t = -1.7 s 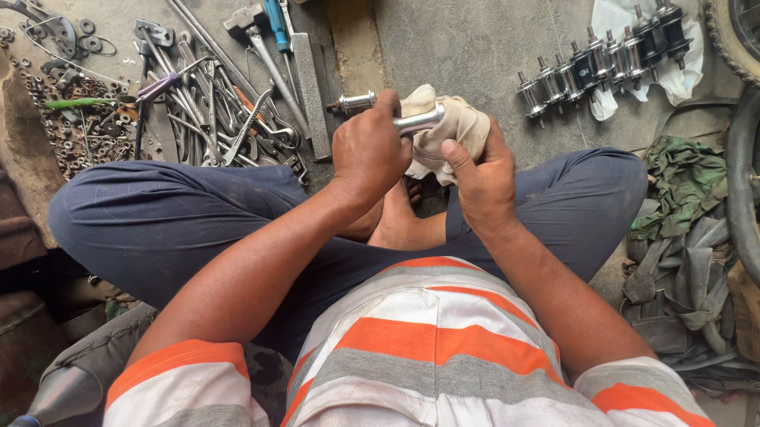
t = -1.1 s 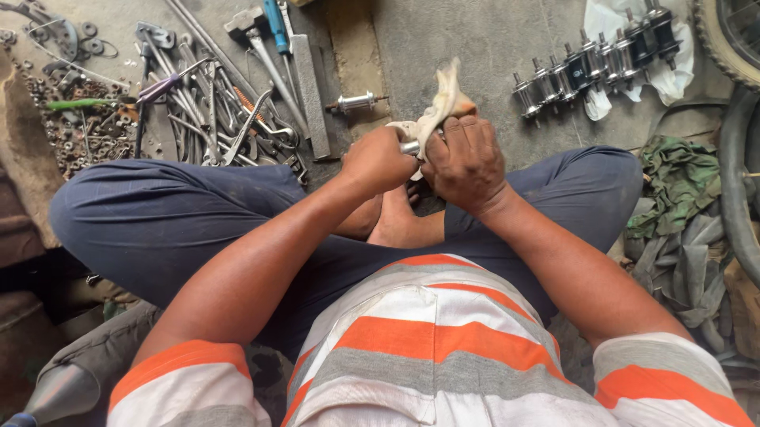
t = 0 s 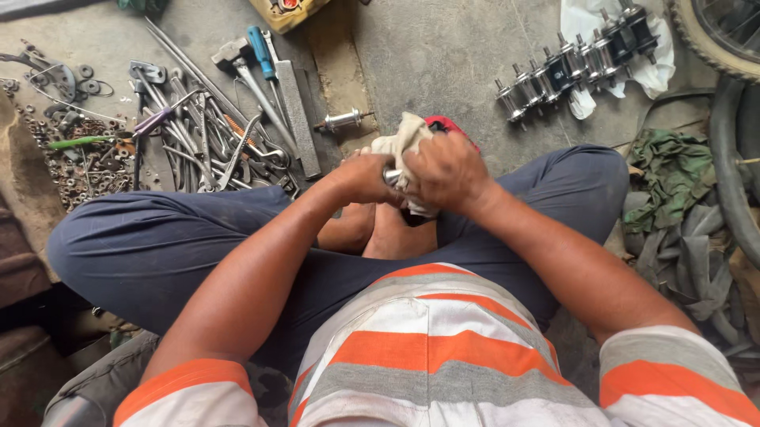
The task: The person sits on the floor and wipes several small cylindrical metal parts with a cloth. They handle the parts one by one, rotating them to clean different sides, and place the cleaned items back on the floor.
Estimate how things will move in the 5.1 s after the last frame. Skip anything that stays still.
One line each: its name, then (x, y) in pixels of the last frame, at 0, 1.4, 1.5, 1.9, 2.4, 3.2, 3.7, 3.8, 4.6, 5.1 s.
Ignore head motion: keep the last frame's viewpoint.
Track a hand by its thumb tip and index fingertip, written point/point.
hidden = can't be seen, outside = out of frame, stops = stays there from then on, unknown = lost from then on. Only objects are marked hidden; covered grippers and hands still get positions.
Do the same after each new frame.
off-white cloth rag: (404, 148) (407, 163) (401, 161) (411, 162) (401, 152) (430, 146) (421, 159) (409, 165) (437, 155) (426, 153)
chrome bicycle hub: (394, 178) hidden hidden hidden hidden (405, 140) (395, 166) (398, 167) (416, 169) (419, 173)
left hand: (400, 195)/(396, 168) (394, 179)/(395, 171) (389, 185)/(386, 175) (392, 177)/(394, 172) (388, 175)/(386, 163) (412, 183)/(415, 152) (394, 177)/(395, 155) (397, 179)/(397, 158) (408, 179)/(412, 158) (404, 197)/(398, 178)
right hand: (419, 169)/(420, 163) (410, 202)/(411, 193) (403, 186)/(406, 174) (412, 199)/(404, 196) (409, 185)/(409, 171) (429, 151)/(423, 132) (421, 163)/(415, 163) (406, 210)/(410, 186) (441, 134)/(436, 154) (414, 192)/(428, 184)

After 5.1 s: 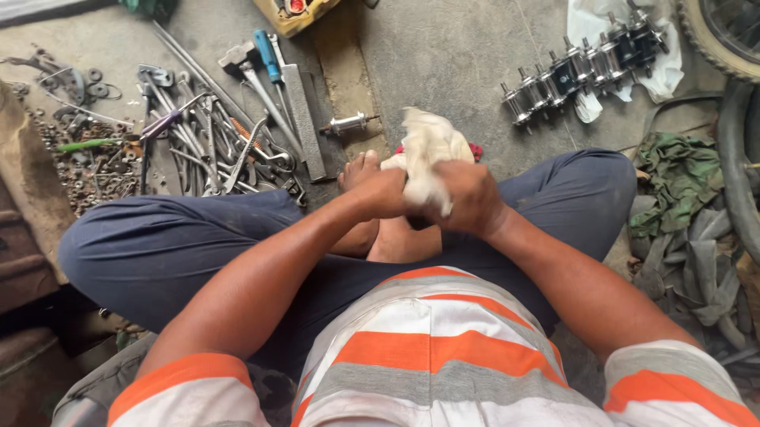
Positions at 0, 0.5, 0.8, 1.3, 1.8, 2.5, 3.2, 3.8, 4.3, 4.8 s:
off-white cloth rag: (427, 154) (424, 167) (433, 187) (435, 164) (416, 175) (422, 191) (417, 188) (428, 164) (436, 165) (436, 118)
chrome bicycle hub: (421, 174) (425, 178) (427, 181) (424, 175) (415, 182) (404, 191) (409, 189) (414, 188) (420, 195) (390, 162)
left hand: (407, 199)/(400, 179) (410, 214)/(398, 192) (409, 168)/(409, 159) (408, 181)/(405, 168) (402, 199)/(397, 173) (389, 201)/(397, 185) (402, 193)/(407, 178) (411, 196)/(409, 176) (413, 200)/(411, 175) (398, 184)/(396, 157)
right hand: (416, 193)/(430, 185) (410, 208)/(427, 194) (430, 141)/(424, 153) (425, 155)/(426, 158) (413, 214)/(408, 200) (428, 223)/(422, 202) (420, 221)/(427, 204) (429, 175)/(435, 173) (433, 182)/(446, 179) (428, 208)/(420, 187)

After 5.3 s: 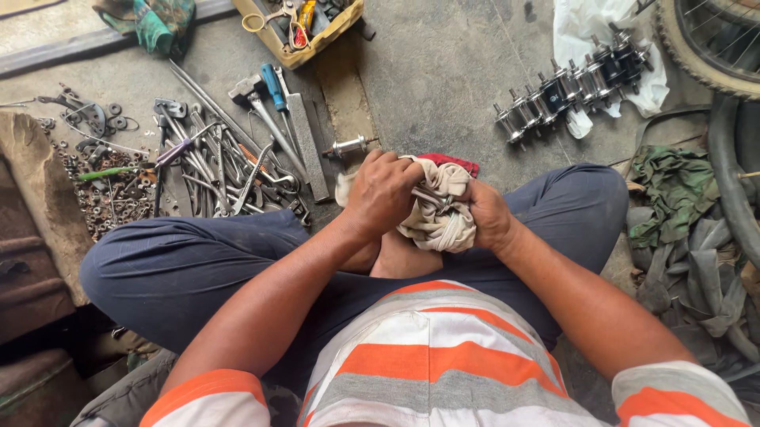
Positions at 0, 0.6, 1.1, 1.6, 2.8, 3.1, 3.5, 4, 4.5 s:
off-white cloth rag: (437, 211) (441, 214) (419, 217) (409, 211) (406, 205) (435, 220) (400, 208) (445, 179) (418, 134)
chrome bicycle hub: (425, 196) (429, 197) hidden hidden hidden (420, 212) (404, 190) (383, 163) (399, 167)
left hand: (409, 193)/(412, 181) (408, 192)/(418, 173) (403, 208)/(419, 181) (407, 227)/(416, 200) (403, 238)/(424, 200) (404, 202)/(425, 173) (394, 230)/(410, 197) (391, 179)/(386, 163) (408, 189)/(408, 175)
right hand: (441, 190)/(429, 187) (438, 210)/(426, 196) (424, 231)/(420, 210) (424, 250)/(417, 239) (421, 254)/(416, 236) (429, 220)/(424, 206) (414, 249)/(407, 238) (492, 161)/(475, 149) (418, 185)/(427, 170)

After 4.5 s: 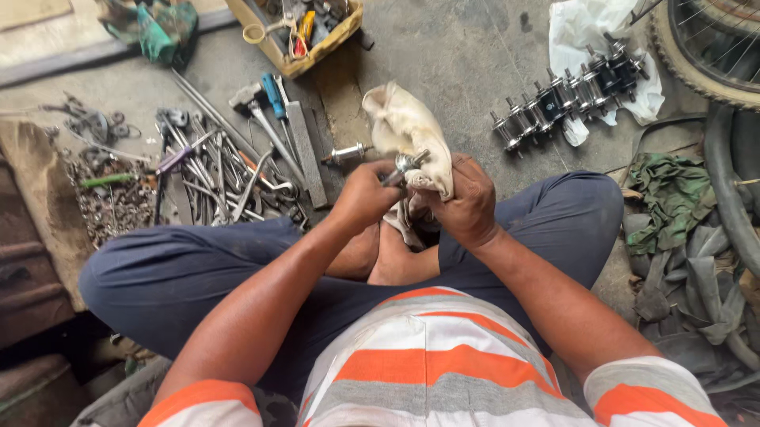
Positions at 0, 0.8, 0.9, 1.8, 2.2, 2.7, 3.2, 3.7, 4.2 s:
off-white cloth rag: (413, 140) (421, 170) (415, 181) (414, 195) (427, 202) (424, 201) (424, 171) (425, 207) (451, 175)
chrome bicycle hub: (395, 172) (401, 193) (399, 196) (403, 200) (411, 202) (413, 200) (396, 178) (414, 194) (401, 178)
left hand: (405, 194)/(405, 179) (394, 206)/(405, 186) (391, 207)/(405, 189) (395, 210)/(408, 197) (397, 203)/(404, 197) (396, 197)/(408, 195) (392, 184)/(401, 170) (397, 185)/(405, 182) (407, 200)/(412, 183)
right hand: (413, 190)/(422, 175) (435, 199)/(439, 186) (432, 207)/(441, 197) (429, 223)/(432, 214) (429, 206)/(428, 201) (436, 195)/(426, 199) (440, 201)/(444, 183) (437, 192)/(428, 186) (479, 172)/(473, 171)

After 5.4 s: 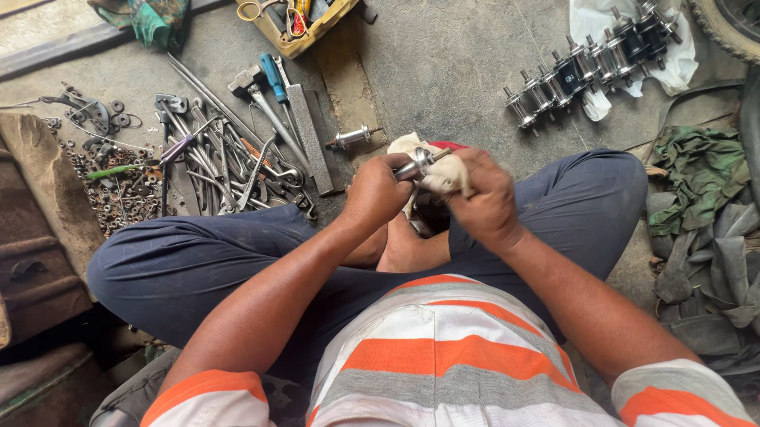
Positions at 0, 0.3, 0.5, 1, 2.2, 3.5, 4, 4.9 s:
off-white cloth rag: (439, 176) (458, 157) (419, 151) (434, 192) (434, 193) (434, 193) (419, 177) (495, 113)
chrome bicycle hub: (410, 168) (405, 164) (409, 176) (420, 167) (622, 114) (595, 111) stops
chrome bicycle hub: (353, 136) (353, 136) (353, 136) (353, 136) (358, 152) (397, 171) (408, 178) (441, 185)
left hand: (409, 185)/(415, 168) (394, 178)/(403, 159) (399, 186)/(410, 167) (387, 170)/(397, 162) (342, 166)/(338, 156) (412, 190)/(401, 182) (425, 194)/(407, 187) (461, 211)/(453, 190)
right hand: (429, 190)/(431, 169) (465, 160)/(475, 137) (443, 185)/(445, 167) (459, 156)/(452, 166) (592, 126)/(599, 131) (446, 160)/(450, 154) (432, 146)/(439, 144) (453, 120)/(461, 100)

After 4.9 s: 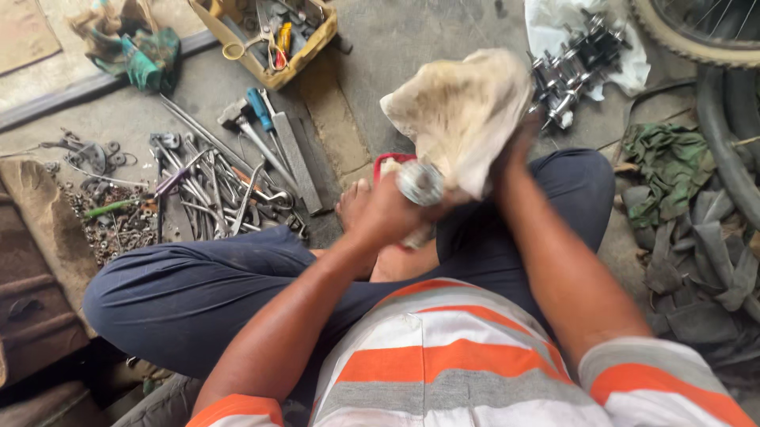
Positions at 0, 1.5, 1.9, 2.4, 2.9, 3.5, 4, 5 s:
off-white cloth rag: (463, 113) (417, 197) (418, 191) (425, 194) (438, 202) (437, 199) (436, 188) (416, 183)
chrome bicycle hub: (418, 184) hidden hidden hidden (406, 196) (403, 191) (404, 190) (385, 189)
left hand: (443, 209)/(435, 190) (380, 184)/(390, 151) (385, 195)/(392, 166) (387, 181)/(395, 146) (388, 176)/(400, 147) (391, 176)/(399, 143) (389, 176)/(403, 149) (385, 201)/(386, 180)
right hand: (427, 123)/(432, 103) (388, 225)/(386, 206) (392, 231)/(383, 207) (394, 229)/(394, 197) (399, 247)/(390, 197) (401, 212)/(402, 186) (409, 207)/(406, 194) (397, 208)/(392, 184)

